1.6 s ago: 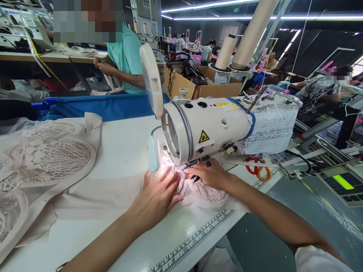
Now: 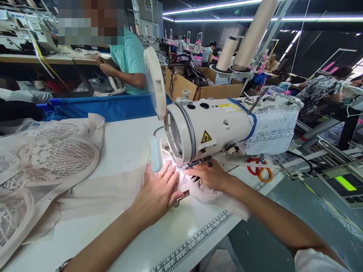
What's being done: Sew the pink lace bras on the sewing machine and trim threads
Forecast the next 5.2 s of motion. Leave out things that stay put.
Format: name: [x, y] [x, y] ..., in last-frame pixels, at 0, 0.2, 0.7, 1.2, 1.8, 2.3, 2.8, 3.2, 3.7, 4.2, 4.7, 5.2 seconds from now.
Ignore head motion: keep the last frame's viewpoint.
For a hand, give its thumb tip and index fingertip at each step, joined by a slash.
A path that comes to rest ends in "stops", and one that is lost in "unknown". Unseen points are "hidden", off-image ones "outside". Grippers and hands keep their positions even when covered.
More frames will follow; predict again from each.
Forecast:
pink lace bra: [183, 180] [181, 180] [180, 178] [179, 175] [180, 177] [180, 180] [178, 179] [176, 181] [179, 182] [177, 184] [167, 184] [164, 184]
small black thread snips: [196, 178] [196, 180] [196, 180] [196, 179] [196, 179] [196, 180] [195, 180] [193, 181] [197, 176] [198, 185] stops
left hand: [180, 187]/[179, 175] [174, 188]/[181, 176] [162, 185]/[177, 182] [160, 181]/[176, 177] [186, 194]/[182, 179] [184, 194]/[183, 179] [179, 189]/[181, 176] [163, 184]/[177, 174] [184, 196]/[190, 184] [184, 192]/[191, 184] [174, 180]/[181, 183] [173, 184]/[181, 182]
right hand: [199, 173]/[185, 173] [197, 176]/[182, 173] [200, 177]/[183, 174] [197, 177]/[190, 170] [192, 169]/[191, 167] [201, 176]/[184, 174] [202, 177]/[183, 173] [197, 178]/[182, 174] [197, 176]/[185, 173] [195, 177]/[187, 181] [195, 176]/[184, 180] [195, 176]/[184, 180]

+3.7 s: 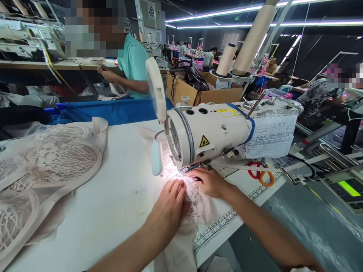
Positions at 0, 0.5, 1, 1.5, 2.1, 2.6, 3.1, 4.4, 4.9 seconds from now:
pink lace bra: [179, 185] [176, 187] [168, 186] [166, 186] [166, 178] [164, 171] [160, 167] [141, 157] [144, 153]
pink lace bra: [39, 186] [39, 186] [39, 186] [39, 186] [39, 186] [39, 186] [39, 186] [39, 186] [30, 193]
small black thread snips: [197, 179] [198, 188] [197, 189] [199, 190] [199, 188] [198, 190] [198, 189] [197, 185] [213, 201]
left hand: [184, 199]/[190, 187] [184, 195]/[191, 187] [174, 183]/[181, 186] [173, 187]/[181, 185] [177, 189]/[181, 182] [174, 187]/[180, 180] [174, 185]/[181, 180] [161, 172]/[159, 164] outside/[2, 235]
right hand: [197, 179]/[186, 176] [195, 180]/[187, 184] [196, 179]/[184, 183] [196, 179]/[184, 183] [197, 179]/[184, 182] [196, 180]/[185, 184] [199, 181]/[185, 183] [199, 180]/[194, 182] [212, 200]/[206, 198]

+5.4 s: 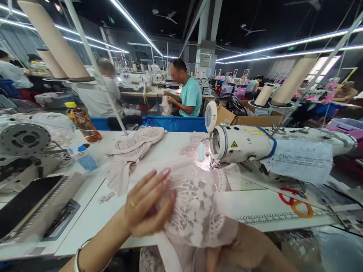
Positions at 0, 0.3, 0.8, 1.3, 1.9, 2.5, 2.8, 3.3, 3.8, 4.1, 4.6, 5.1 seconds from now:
pink lace bra: [193, 208] [201, 205] [201, 205] [199, 219] [223, 206] [224, 214] [225, 217] [226, 217] [226, 218] [226, 218] [225, 217] [224, 214]
small black thread snips: [221, 206] [211, 211] [212, 203] [213, 218] [224, 184] [220, 180] [217, 183] [214, 185] [214, 187] [213, 186] [213, 186] [213, 183]
left hand: [156, 196]/[169, 192] [185, 203]/[185, 209] [204, 213]/[206, 226] [179, 171]/[180, 168] [217, 204]/[223, 191] [213, 191]/[211, 182] [215, 195]/[213, 183] [213, 193]/[215, 185] [213, 192]/[216, 179] [212, 192]/[214, 179] [213, 187]/[212, 177] [213, 187]/[212, 177]
right hand: [204, 253]/outside [211, 213]/[205, 220] [204, 199]/[209, 212] [205, 216]/[218, 227] [230, 184]/[228, 187] [214, 180]/[216, 182] [218, 181]/[216, 181] [215, 180]/[212, 180] [216, 182]/[211, 177] [217, 184]/[211, 176] [216, 183]/[211, 174] [217, 181]/[213, 179]

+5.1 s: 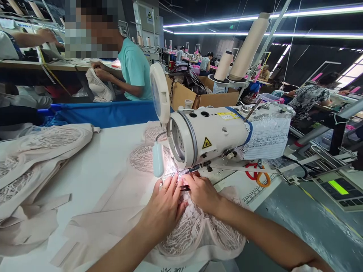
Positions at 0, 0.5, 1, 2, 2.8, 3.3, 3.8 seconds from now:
pink lace bra: [203, 218] [200, 216] [192, 213] [188, 202] [185, 198] [187, 192] [189, 191]
small black thread snips: [185, 187] [186, 188] [196, 193] [193, 190] [194, 188] [194, 184] [204, 193]
left hand: [186, 198]/[182, 183] [178, 210]/[184, 194] [183, 204]/[182, 192] [186, 204]/[184, 194] [187, 204]/[184, 187] [185, 201]/[182, 184] [186, 201]/[183, 187]
right hand: [188, 184]/[183, 182] [189, 184]/[182, 183] [196, 191]/[192, 191] [199, 189]/[182, 178] [198, 185]/[184, 181] [196, 181]/[185, 179] [203, 183]/[190, 186]

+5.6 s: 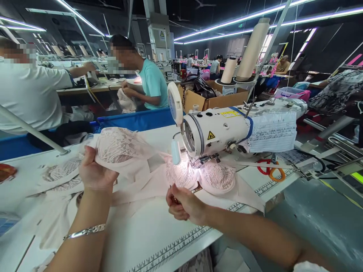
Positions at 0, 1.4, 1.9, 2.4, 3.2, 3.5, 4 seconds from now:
pink lace bra: [116, 155] outside outside outside outside outside outside
small black thread snips: [177, 198] hidden outside [246, 267] outside outside outside
left hand: [88, 141]/[117, 137] outside outside outside outside outside outside
right hand: [169, 181]/[172, 203] [200, 264]/outside outside outside outside outside outside

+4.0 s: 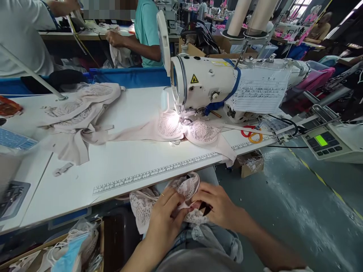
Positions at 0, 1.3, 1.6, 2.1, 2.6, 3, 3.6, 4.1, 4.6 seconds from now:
pink lace bra: [184, 198] [185, 198] [186, 202] [194, 209] [196, 208] [196, 210] [196, 209] [197, 209] [189, 210]
small black thread snips: [205, 208] [220, 181] [229, 181] [207, 196] [213, 193] [211, 189] [218, 183] [214, 192] [211, 201]
left hand: [187, 202]/[185, 208] [160, 197]/[160, 198] [161, 200]/[160, 202] [195, 202]/[192, 213] [191, 200]/[186, 212] [190, 195]/[183, 209] [193, 193]/[192, 203] [194, 194]/[194, 201] [185, 186]/[187, 190]
right hand: [199, 200]/[192, 206] [207, 179]/[207, 180] [213, 184]/[218, 187] [193, 203]/[196, 201] [203, 195]/[203, 196] [201, 196]/[204, 192] [207, 179]/[209, 192] [195, 193]/[197, 191] [197, 206]/[200, 205]

